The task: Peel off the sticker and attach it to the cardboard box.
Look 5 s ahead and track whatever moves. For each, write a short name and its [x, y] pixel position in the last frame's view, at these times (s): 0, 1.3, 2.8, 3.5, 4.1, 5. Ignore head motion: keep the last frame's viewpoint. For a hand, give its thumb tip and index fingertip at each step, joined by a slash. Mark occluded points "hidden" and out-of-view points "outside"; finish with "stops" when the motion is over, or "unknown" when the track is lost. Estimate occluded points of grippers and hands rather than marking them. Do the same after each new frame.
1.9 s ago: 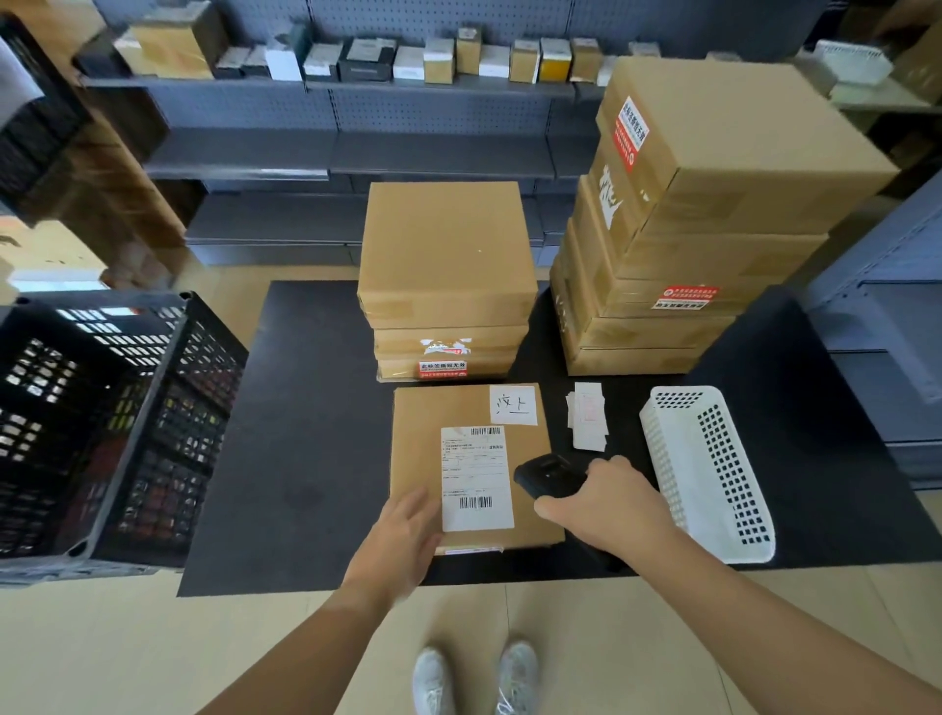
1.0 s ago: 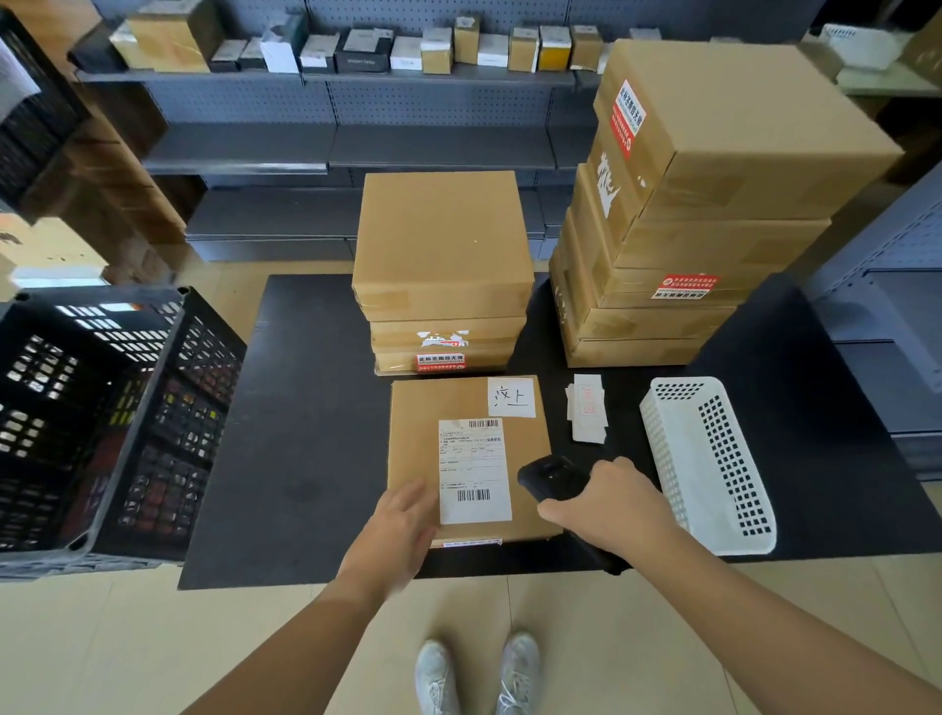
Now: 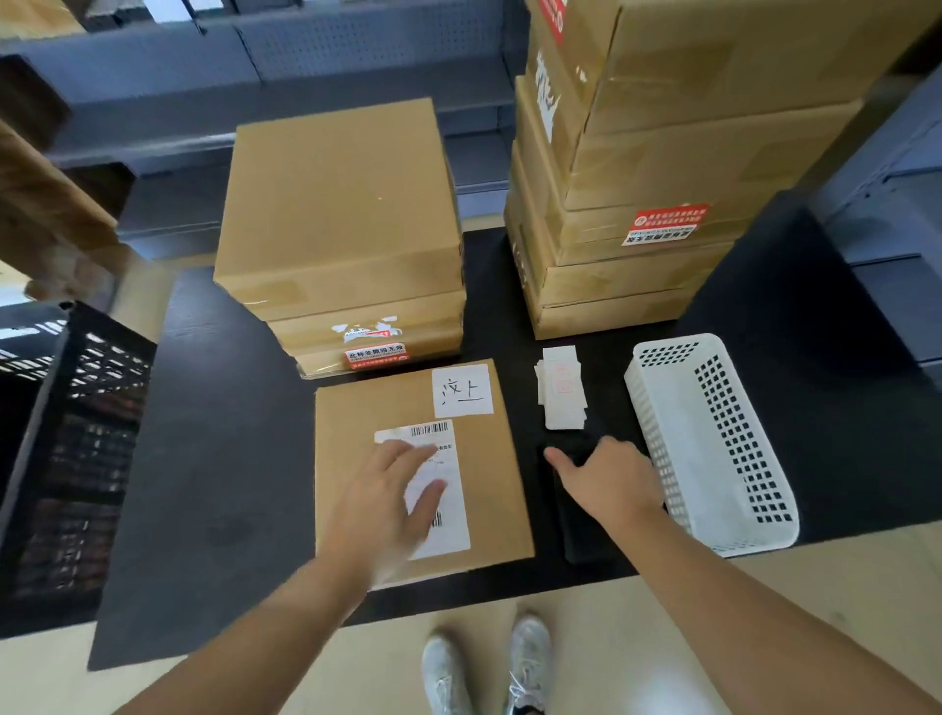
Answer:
white sticker with red stamp: [562, 388] [563, 332] hidden hidden hidden hidden
left hand: [436, 481]/[431, 452] [533, 310]/[534, 322] unknown
right hand: [547, 449]/[596, 461] [592, 344]/[592, 346] unknown

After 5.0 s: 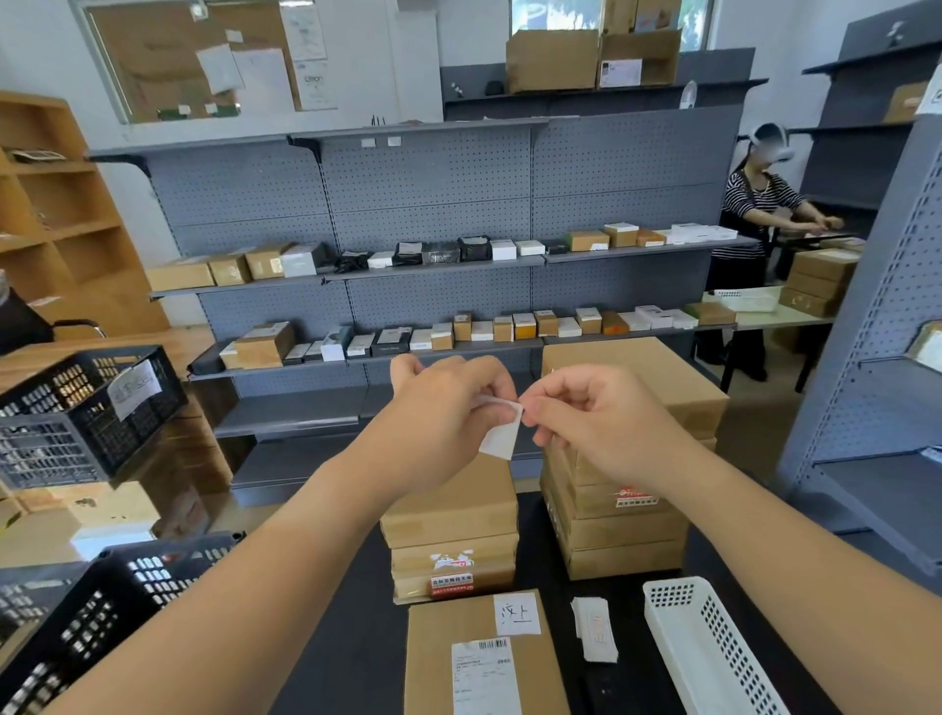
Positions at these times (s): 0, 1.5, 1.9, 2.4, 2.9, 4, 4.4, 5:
white sticker with red stamp: [500, 429] [510, 381] [556, 433] [693, 565] [668, 642] [629, 649] [555, 657] [465, 626]
translucent sticker backing paper: hidden hidden hidden [743, 583] [757, 685] hidden hidden hidden
left hand: [514, 399]/[508, 406] [544, 401]/[541, 410] [549, 418]/[560, 429] [657, 547]/[675, 566] [635, 621]/[645, 635] [607, 639]/[621, 644] [543, 629]/[556, 639] [434, 630]/[438, 640]
right hand: [529, 399]/[518, 410] [541, 403]/[532, 415] [565, 427]/[556, 439] [775, 595]/[781, 622] [825, 706]/[817, 712] [634, 648]/[641, 639] [559, 647]/[562, 642] [488, 612]/[489, 612]

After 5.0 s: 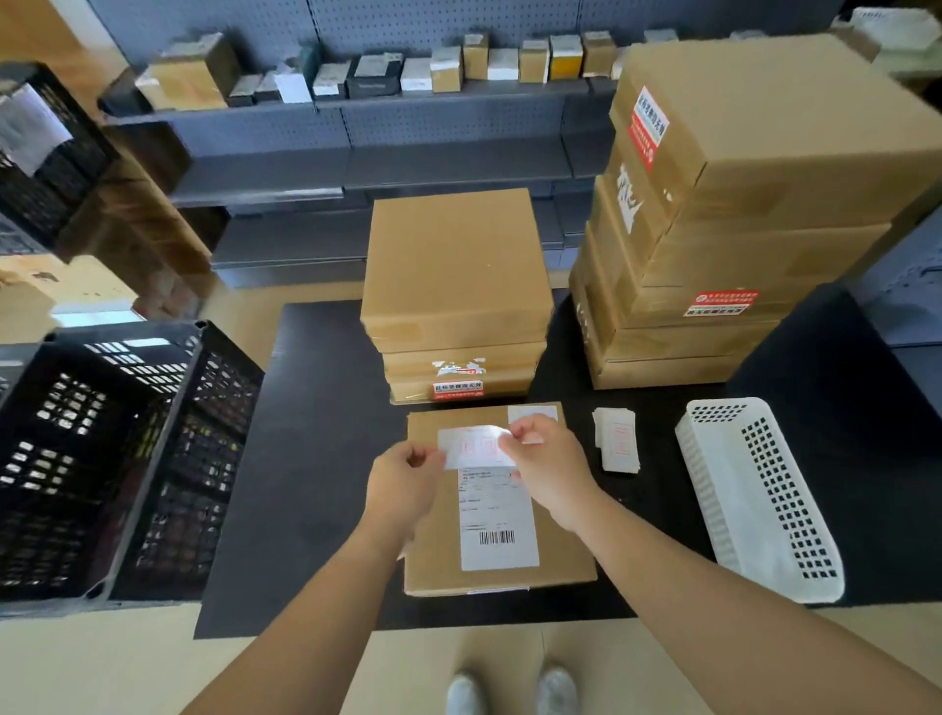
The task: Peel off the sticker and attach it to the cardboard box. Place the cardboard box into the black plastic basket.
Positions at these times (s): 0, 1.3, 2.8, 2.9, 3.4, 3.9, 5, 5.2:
cardboard box with shipping label: [495, 504] [496, 505] [238, 561] [111, 627] outside outside outside outside
white sticker with red stamp: [477, 447] [458, 433] [85, 527] outside outside outside outside outside
left hand: [438, 451]/[443, 461] [416, 442]/[404, 416] [76, 699]/[50, 666] outside outside outside outside outside
right hand: [506, 434]/[507, 433] [502, 432]/[512, 406] [320, 529]/[323, 470] [200, 576]/[198, 512] outside outside outside outside/[6, 433]

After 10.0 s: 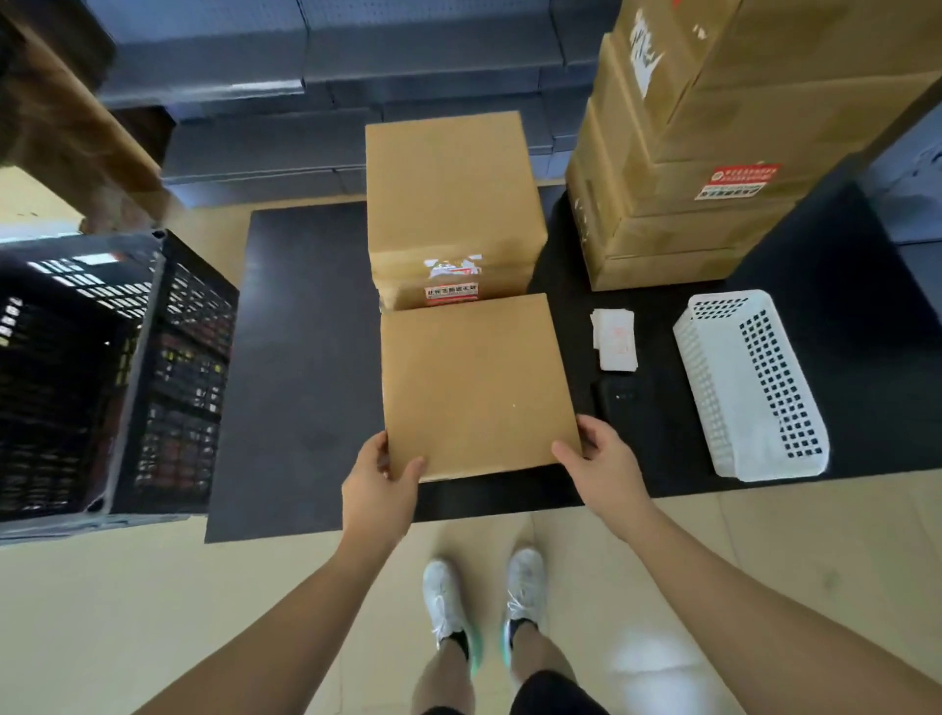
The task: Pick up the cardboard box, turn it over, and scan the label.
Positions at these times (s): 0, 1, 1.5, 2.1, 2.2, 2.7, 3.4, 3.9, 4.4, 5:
black handheld scanner: [618, 405] [618, 405] [618, 405] [626, 415] [622, 413] [623, 411] [633, 406] [566, 403] [567, 412] [573, 417]
cardboard box with shipping label: [475, 386] [477, 374] [461, 399] [475, 395] stops
left hand: [419, 456]/[391, 432] [454, 407]/[420, 343] [393, 439]/[389, 409] [436, 452]/[440, 413] [438, 460]/[441, 415] [436, 470]/[434, 429] [440, 478]/[434, 441] [439, 472]/[437, 429] [438, 468]/[438, 424] [438, 465]/[440, 422]
right hand: [554, 450]/[572, 421] [562, 388]/[553, 367] [528, 445]/[555, 413] [593, 418]/[660, 403] [588, 410]/[657, 399] [596, 418]/[654, 410] [603, 418]/[637, 413] [543, 425]/[580, 411] [543, 436]/[582, 412] [548, 435]/[594, 416]

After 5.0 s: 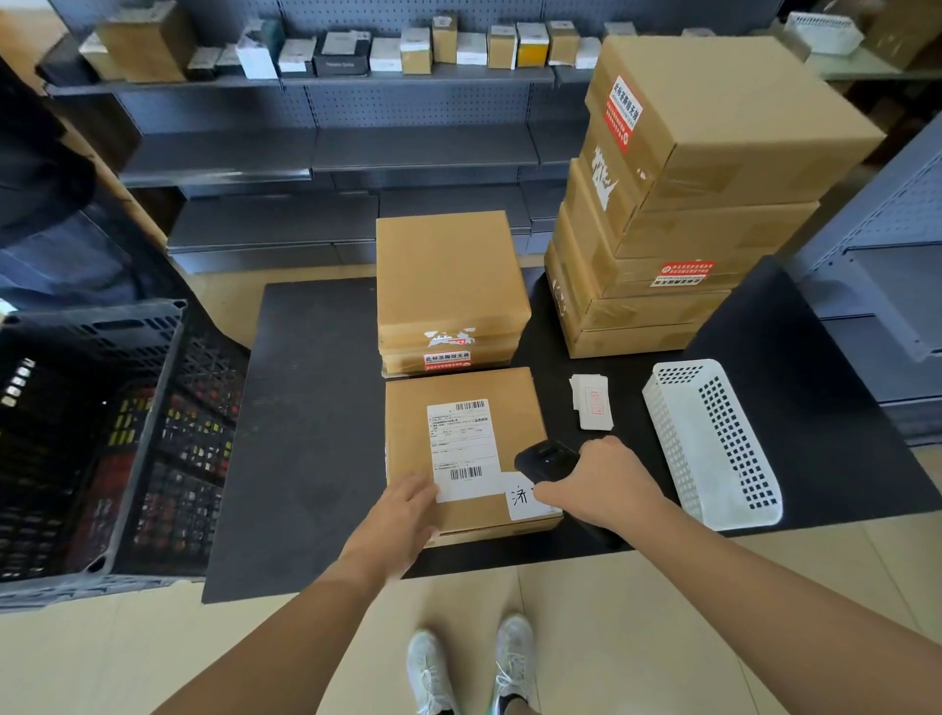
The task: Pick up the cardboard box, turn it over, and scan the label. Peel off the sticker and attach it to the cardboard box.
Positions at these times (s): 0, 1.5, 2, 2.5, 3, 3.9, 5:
black handheld scanner: [558, 470] [600, 489] stops
white sticker with red stamp: [593, 401] [593, 401] [598, 401] [598, 402] [602, 392] [543, 301] [504, 293]
left hand: [437, 517]/[438, 477] [527, 443]/[525, 425] [593, 386]/[593, 372] [589, 380]/[592, 378] [590, 369]/[591, 373] [527, 276]/[540, 250] [525, 243]/[520, 265]
right hand: [538, 486]/[576, 469] [594, 438]/[615, 441] [600, 418]/[613, 422] [608, 417]/[614, 420] [617, 406]/[623, 404] [578, 296]/[577, 287] [534, 283]/[527, 275]

